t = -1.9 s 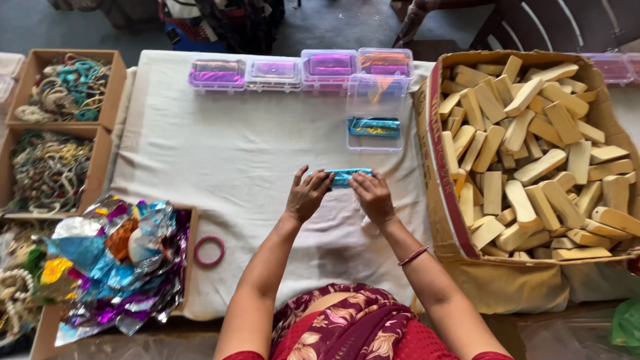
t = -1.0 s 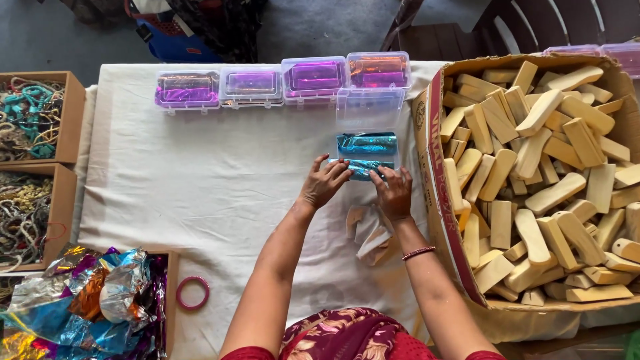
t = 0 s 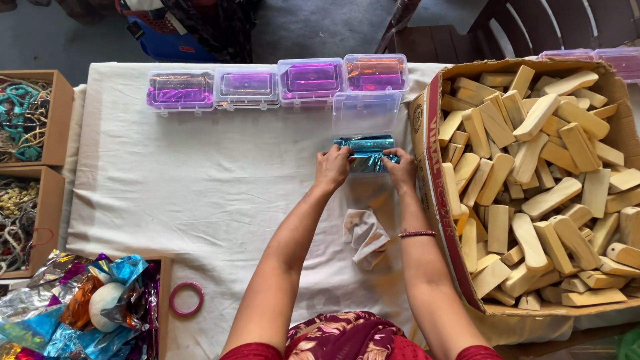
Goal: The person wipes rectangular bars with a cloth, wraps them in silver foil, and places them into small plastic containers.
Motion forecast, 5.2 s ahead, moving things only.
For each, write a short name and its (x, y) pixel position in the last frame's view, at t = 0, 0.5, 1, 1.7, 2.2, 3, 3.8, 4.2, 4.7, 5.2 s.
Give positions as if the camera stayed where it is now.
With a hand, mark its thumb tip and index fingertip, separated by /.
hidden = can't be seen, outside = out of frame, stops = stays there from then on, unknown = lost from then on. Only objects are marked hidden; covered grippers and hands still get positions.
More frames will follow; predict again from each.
blue foil-wrapped bar: (367, 160) (368, 157) (367, 160) (368, 176) hidden hidden hidden hidden hidden hidden
clear plastic container with blue foil bars: (364, 153) (364, 153) (364, 153) (368, 168) (358, 167) (230, 103) (241, 103) stops
left hand: (354, 157)/(351, 153) (348, 161)/(350, 157) (344, 161)/(347, 161) (340, 178)/(337, 162) (336, 183)/(324, 177) (210, 107)/(202, 108) (226, 130)/(204, 138) (300, 250)/(300, 243) (311, 259)/(304, 241) (335, 272)/(333, 259)
right hand: (383, 158)/(385, 152) (378, 156)/(385, 147) (383, 159)/(386, 152) (363, 119)/(377, 109) (380, 169)/(392, 159) (299, 238)/(299, 215) (301, 234)/(303, 212) (324, 245)/(326, 237) (596, 261)/(616, 252) (579, 254)/(595, 239)

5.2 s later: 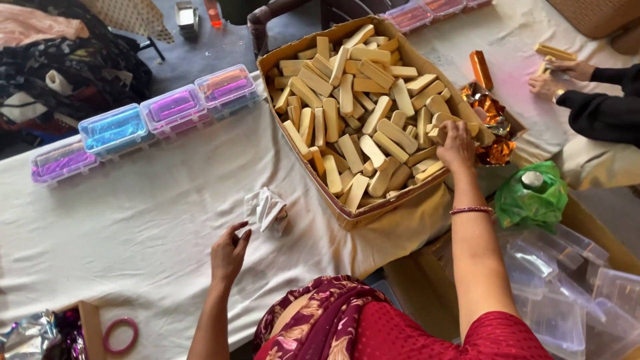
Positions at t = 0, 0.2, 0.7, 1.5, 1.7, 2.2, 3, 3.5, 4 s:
white wiping cloth: (266, 211) (266, 211) (266, 211) (277, 205) (281, 251) (288, 211) (215, 208) (214, 192) (214, 211)
pale yellow rectangular bar: hidden hidden hidden (245, 257) (254, 256) (254, 247) (244, 238) (237, 231) hidden
left hand: (250, 232)/(247, 224) (245, 243)/(242, 238) (241, 252)/(238, 247) (248, 262)/(238, 244) (254, 263)/(248, 239) (250, 251)/(250, 242) (235, 209)/(250, 203) (226, 212)/(235, 201) (219, 213)/(229, 200)
right hand: (437, 143)/(441, 127) (444, 149)/(443, 123) (455, 144)/(464, 126) (278, 216)/(278, 197) (288, 256)/(275, 246) (297, 218)/(289, 206) (217, 214)/(216, 188) (221, 193)/(218, 174) (209, 213)/(205, 200)

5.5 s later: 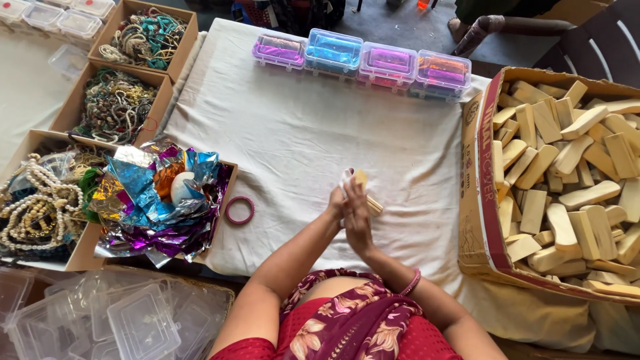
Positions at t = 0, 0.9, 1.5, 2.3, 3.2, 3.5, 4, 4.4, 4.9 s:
white wiping cloth: (347, 180) (362, 184) (370, 186) (388, 205) (376, 181) (378, 186) (381, 194) (383, 200) (384, 195)
pale yellow rectangular bar: (359, 180) (350, 190) (345, 197) (349, 192) (349, 192) (350, 192) (352, 192) (354, 192) (369, 179)
pale yellow rectangular bar: (373, 205) (373, 205) (373, 205) (368, 191) (369, 200) (370, 193) (373, 183) (379, 191) (387, 202)
left hand: (347, 177)/(359, 172) (357, 175)/(370, 170) (340, 184)/(344, 180) (369, 211)/(373, 198) (363, 185)/(374, 185) (360, 184)/(364, 175) (367, 187)/(369, 175) (357, 201)/(347, 178) (355, 169)/(370, 167)
right hand: (355, 200)/(351, 181) (356, 181)/(353, 169) (365, 203)/(371, 186) (388, 211)/(390, 206) (379, 175)/(376, 171) (362, 197)/(369, 177) (371, 192)/(368, 186) (381, 199)/(384, 187) (368, 191)/(368, 172)

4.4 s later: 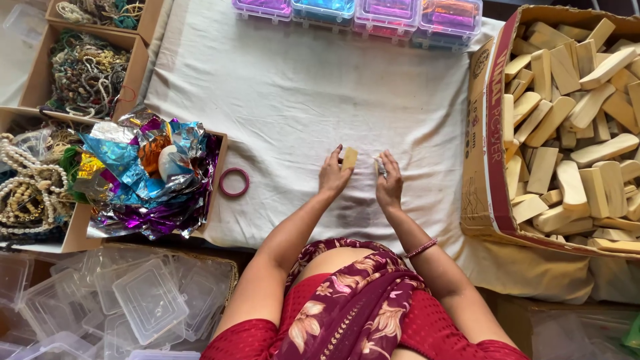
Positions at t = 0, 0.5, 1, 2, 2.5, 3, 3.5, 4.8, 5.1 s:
white wiping cloth: (380, 166) (380, 161) (381, 155) (355, 148) (346, 150) (342, 154) (344, 159) (351, 156) (382, 147)
pale yellow rectangular bar: (349, 160) (365, 147) (360, 165) (345, 170) (341, 176) (355, 143) (353, 147) (358, 151) (357, 169)
pale yellow rectangular bar: (374, 162) (383, 176) stops
left hand: (353, 168)/(341, 143) (349, 135)/(365, 131) (359, 154)/(363, 141) (332, 134)/(356, 140) (334, 140)/(349, 148) (342, 131)/(355, 131) (342, 145)/(353, 137) (347, 150)/(355, 139) (358, 151)/(365, 150)
right hand: (378, 165)/(380, 151) (363, 159)/(363, 138) (388, 126)/(391, 128) (350, 155)/(355, 147) (349, 160)/(348, 155) (340, 173)/(337, 165) (341, 186)/(336, 173) (342, 184)/(340, 169) (384, 151)/(387, 136)

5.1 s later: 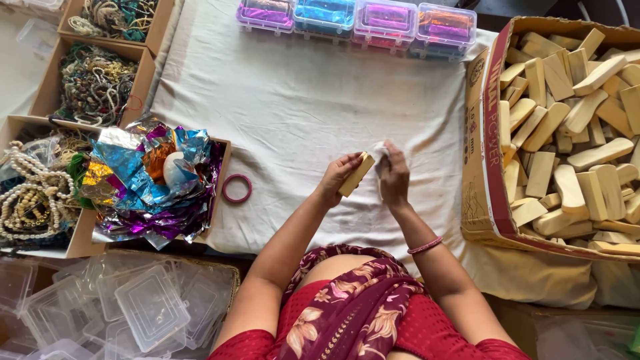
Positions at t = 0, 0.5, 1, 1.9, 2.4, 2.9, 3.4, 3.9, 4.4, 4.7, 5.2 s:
white wiping cloth: (380, 153) (373, 155) (355, 185) (368, 169) (368, 175) (369, 181) hidden hidden hidden hidden hidden
pale yellow rectangular bar: (356, 174) (358, 182) (331, 169) (341, 170) (341, 170) (341, 171) (357, 164) (383, 169) stops
pale yellow rectangular bar: (381, 178) (381, 178) (381, 178) (356, 189) (325, 170) (330, 169) (345, 160) (358, 159) (370, 181) (363, 179) (354, 176)
left hand: (356, 157)/(364, 156) (358, 163)/(369, 159) (327, 155)/(329, 149) (354, 167)/(366, 165) (313, 156)/(325, 157) (329, 159)/(341, 160) (334, 152)/(358, 157) (342, 155)/(367, 161) (365, 170)/(375, 169) (354, 164)/(370, 158) (352, 172)/(348, 163)
right hand: (383, 157)/(384, 143) (377, 159)/(377, 146) (354, 202)/(353, 200) (369, 160)/(378, 137) (345, 187)/(354, 165) (353, 180)/(361, 177) (342, 199)/(338, 181) (348, 190)/(347, 173) (390, 144)/(385, 134) (348, 182)/(343, 165) (375, 169)/(400, 150)

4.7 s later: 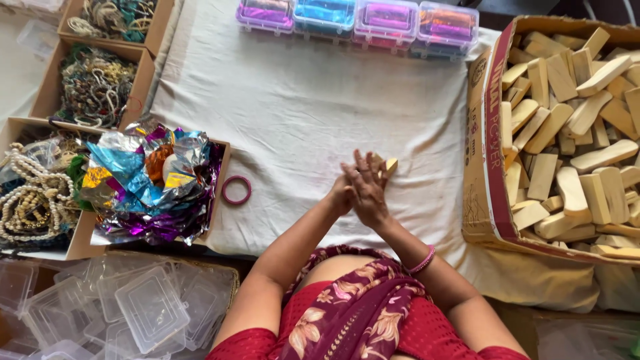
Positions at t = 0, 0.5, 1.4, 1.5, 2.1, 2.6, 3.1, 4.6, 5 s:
white wiping cloth: hidden hidden hidden hidden hidden (337, 208) (351, 156) (393, 157) hidden
pale yellow rectangular bar: (389, 167) (385, 169) (358, 189) (357, 186) (352, 169) (331, 167) (348, 185) (375, 189) (369, 193)
pale yellow rectangular bar: (364, 178) (355, 175) (344, 176) stops
left hand: (355, 163)/(371, 157) (353, 170)/(350, 162) (360, 167)/(376, 169) (358, 157)/(375, 154) (344, 161)/(361, 163) (321, 153)/(335, 154) (348, 164)/(358, 159) (385, 179)/(384, 162) (372, 178)/(379, 170)
right hand: (348, 181)/(344, 164) (376, 168)/(401, 148) (368, 177)/(359, 159) (363, 177)/(353, 161) (335, 198)/(338, 178) (333, 196)/(332, 184) (350, 164)/(352, 145) (397, 156)/(395, 146) (382, 167)/(376, 163)

